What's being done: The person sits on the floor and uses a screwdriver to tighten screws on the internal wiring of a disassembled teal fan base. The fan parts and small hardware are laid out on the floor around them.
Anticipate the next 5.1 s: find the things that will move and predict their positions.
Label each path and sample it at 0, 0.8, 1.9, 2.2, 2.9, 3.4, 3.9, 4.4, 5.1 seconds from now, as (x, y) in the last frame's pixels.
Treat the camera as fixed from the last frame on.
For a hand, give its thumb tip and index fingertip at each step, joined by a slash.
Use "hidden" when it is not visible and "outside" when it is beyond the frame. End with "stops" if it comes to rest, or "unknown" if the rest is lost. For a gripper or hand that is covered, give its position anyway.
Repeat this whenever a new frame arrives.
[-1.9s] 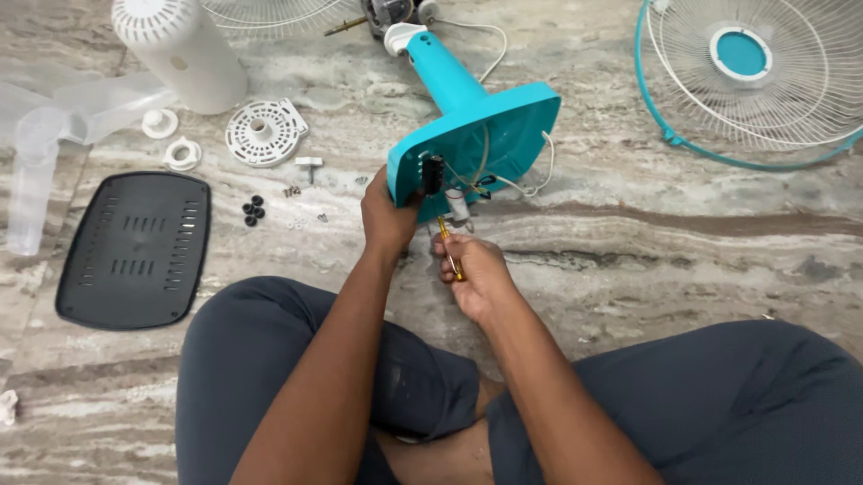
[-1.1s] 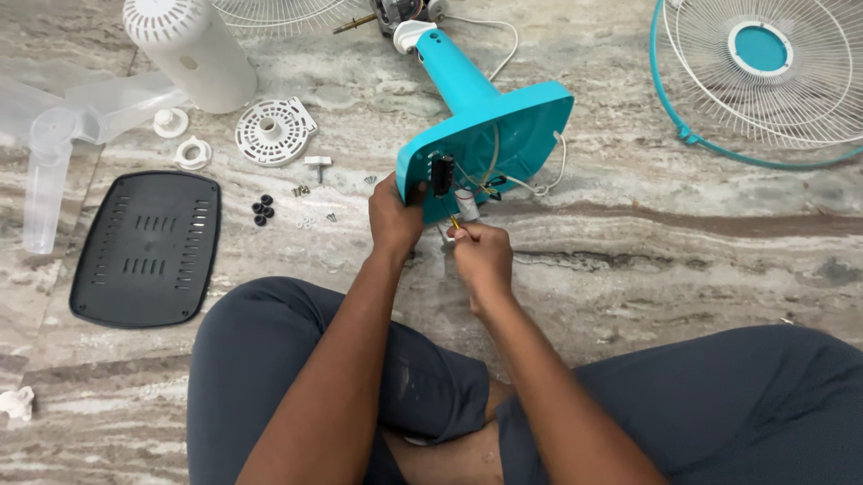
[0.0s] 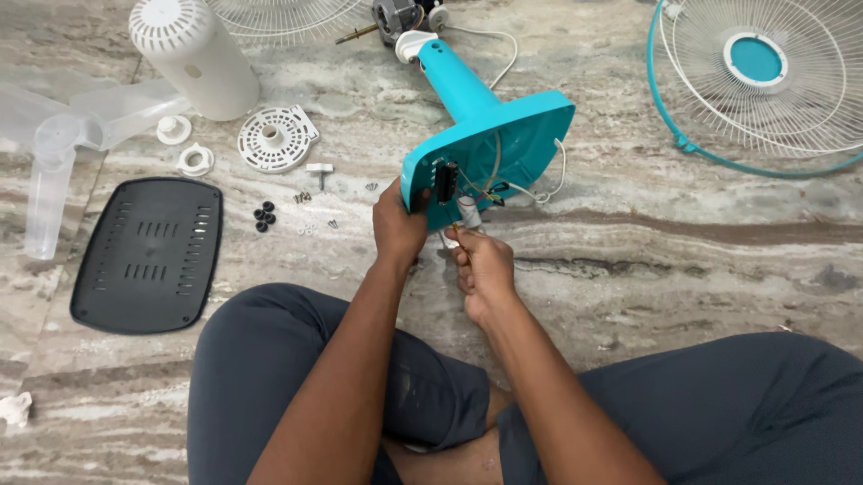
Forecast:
right hand: (460, 232)/(449, 236) (458, 239)/(442, 241) (453, 237)/(450, 233) (470, 242)/(465, 227) (459, 226)/(458, 235) (470, 228)/(455, 236) (464, 235)/(460, 241) (449, 256)/(434, 254) (464, 255)/(463, 246)

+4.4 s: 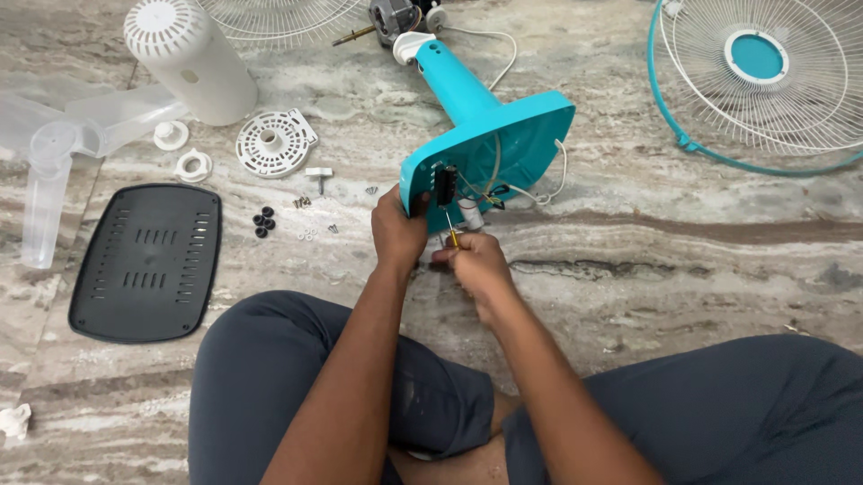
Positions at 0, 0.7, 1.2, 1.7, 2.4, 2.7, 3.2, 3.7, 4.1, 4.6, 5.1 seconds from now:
right hand: (450, 258)/(435, 256) (465, 257)/(465, 248) (451, 233)/(444, 225) (464, 244)/(450, 246) (463, 242)/(447, 242) (464, 241)/(448, 241) (454, 235)/(448, 236) (468, 234)/(463, 227) (469, 240)/(468, 220) (456, 231)/(466, 224) (459, 227)/(453, 244)

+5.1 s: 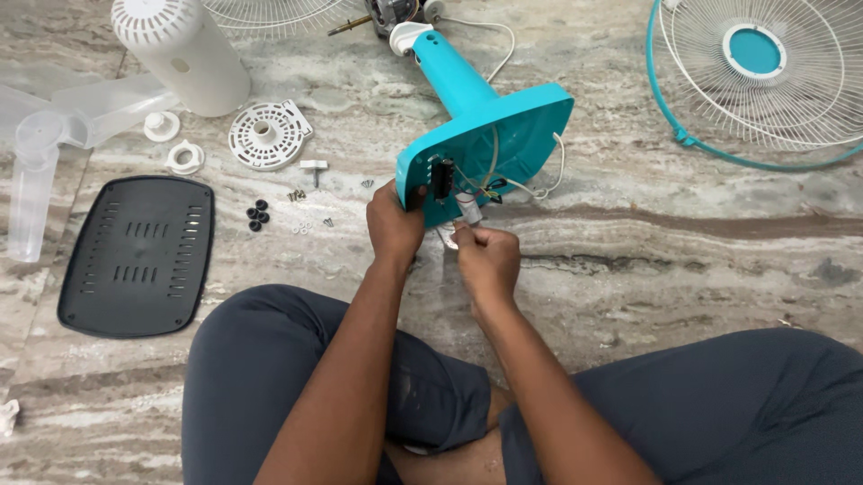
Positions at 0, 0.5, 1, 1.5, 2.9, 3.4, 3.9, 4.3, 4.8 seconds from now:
yellow-handled screwdriver: (460, 226) (463, 234) (456, 229) (462, 233) (470, 250) (463, 257) (467, 247) stops
left hand: (421, 188)/(418, 188) (423, 186)/(419, 189) (423, 188)/(419, 189) (424, 187)/(420, 189) (429, 196)/(426, 197) (431, 197)/(421, 203) (440, 211)/(422, 192) (443, 210)/(425, 197) (428, 205)/(431, 217)
right hand: (458, 223)/(452, 240) (452, 231)/(466, 234) (460, 234)/(461, 233) (452, 244)/(464, 234) (453, 216)/(452, 217) (453, 260)/(452, 251) (465, 262)/(464, 259) stops

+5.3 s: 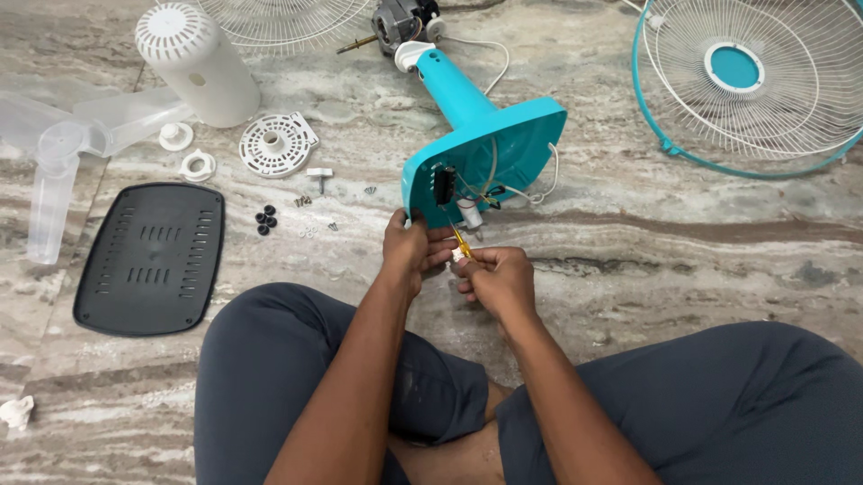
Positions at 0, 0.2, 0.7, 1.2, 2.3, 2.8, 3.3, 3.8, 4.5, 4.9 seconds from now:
left hand: (419, 210)/(426, 212) (417, 211)/(425, 212) (414, 208)/(423, 209) (415, 210)/(426, 209) (414, 208)/(427, 210) (461, 230)/(425, 215) (456, 229)/(430, 209) (457, 230)/(428, 206) (457, 220)/(431, 209) (451, 224)/(424, 206)
right hand: (458, 261)/(458, 256) (457, 260)/(456, 255) (457, 262)/(453, 259) (459, 262)/(457, 257) (459, 258)/(454, 261) (453, 259)/(461, 252) (456, 266)/(461, 258) (450, 252)/(465, 243) (460, 254)/(470, 243) (443, 243)/(452, 235)

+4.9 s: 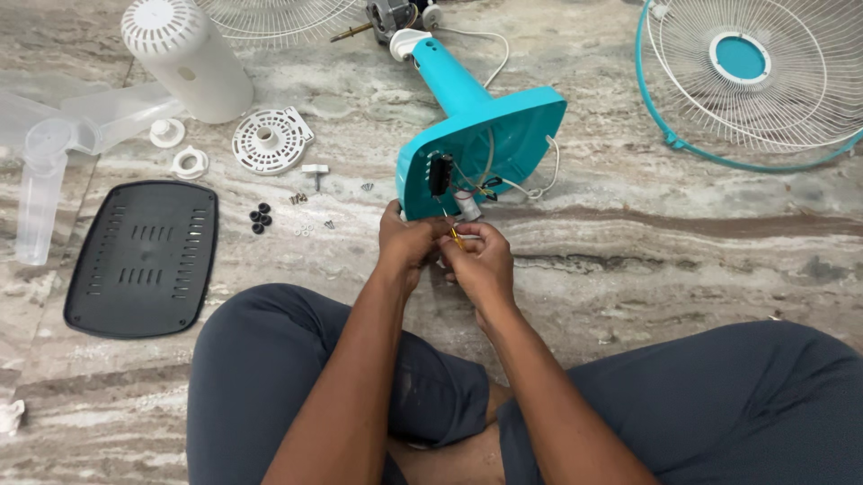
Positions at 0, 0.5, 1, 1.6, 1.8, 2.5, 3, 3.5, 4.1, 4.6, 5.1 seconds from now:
left hand: (450, 222)/(422, 204) (439, 199)/(422, 201) (434, 202)/(411, 195) (442, 204)/(413, 198) (445, 204)/(416, 200) (437, 202)/(395, 195) (415, 239)/(366, 206) (330, 216)/(336, 210) (330, 214)/(336, 215) (328, 202)/(339, 206) (369, 183)/(366, 133)

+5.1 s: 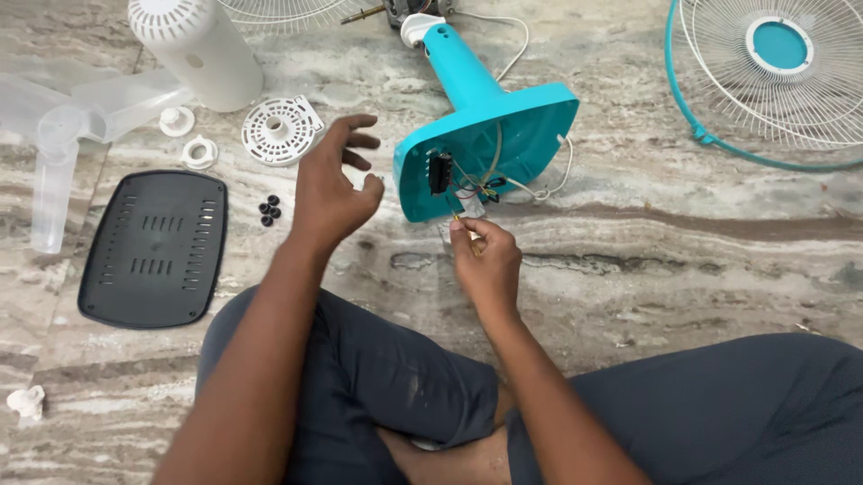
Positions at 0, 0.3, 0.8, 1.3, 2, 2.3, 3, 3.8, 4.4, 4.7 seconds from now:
yellow-handled screwdriver: (465, 232) (482, 210) (464, 202) (461, 202) (464, 210) (467, 214) (463, 191) (462, 204) (464, 197) (467, 211)
left hand: (374, 177)/(371, 124) (413, 167)/(399, 162) (435, 176)/(433, 154) (433, 171)/(432, 151) (407, 186)/(436, 152) (409, 187)/(440, 153) stops
right hand: (455, 224)/(461, 222) (477, 227)/(484, 199) (465, 219)/(471, 205) (462, 219)/(466, 205) (457, 221)/(463, 210) (462, 216)/(470, 212) (477, 194)/(451, 204) (472, 192)/(454, 208) (459, 203)/(467, 206) (451, 202)/(463, 204)

